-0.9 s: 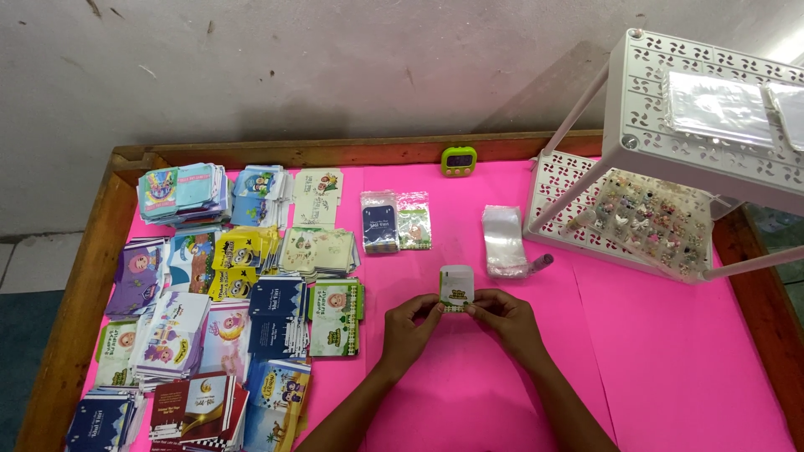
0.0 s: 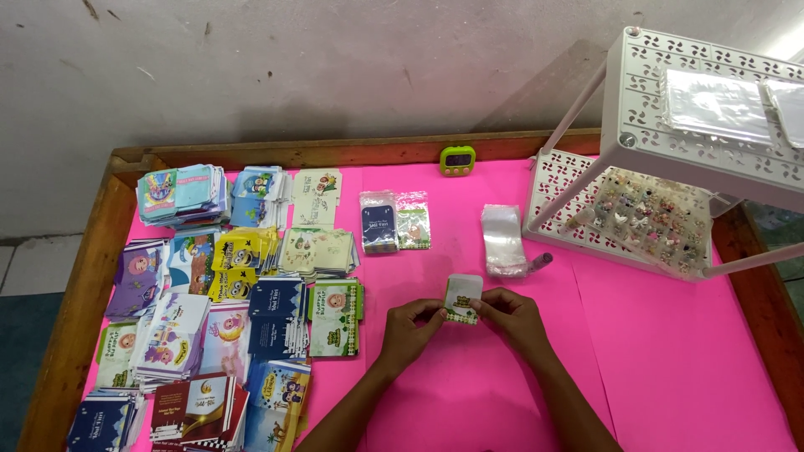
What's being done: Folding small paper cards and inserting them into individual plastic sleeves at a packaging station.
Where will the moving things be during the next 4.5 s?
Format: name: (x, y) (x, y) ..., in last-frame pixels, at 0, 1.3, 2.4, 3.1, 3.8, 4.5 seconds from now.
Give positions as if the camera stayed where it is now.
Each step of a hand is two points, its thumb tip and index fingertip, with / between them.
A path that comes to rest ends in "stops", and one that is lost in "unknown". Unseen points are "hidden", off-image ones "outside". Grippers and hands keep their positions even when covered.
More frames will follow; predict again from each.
right hand: (472, 305)/(474, 305) (480, 297)/(482, 303) (479, 296)/(477, 297) (470, 297)/(468, 299) (465, 312)/(468, 300) (465, 316)/(470, 284)

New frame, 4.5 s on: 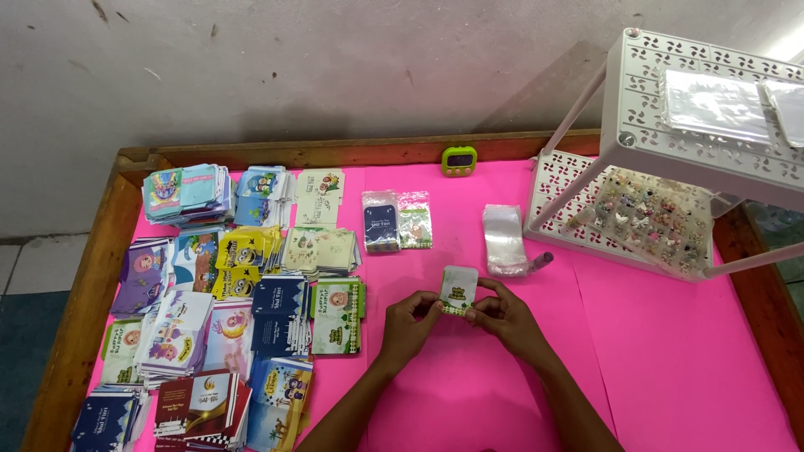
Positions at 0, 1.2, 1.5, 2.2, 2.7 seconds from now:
green and white folded paper card: (459, 290) (449, 333) (427, 304) (454, 339) (431, 309)
left hand: (439, 304)/(442, 302) (446, 307)/(447, 307) (410, 283)/(412, 285) (456, 317)/(447, 305) (409, 288)/(411, 292)
right hand: (466, 315)/(471, 283) (452, 316)/(449, 319) (469, 318)/(461, 316) (456, 317)/(452, 315) (471, 321)/(465, 323)

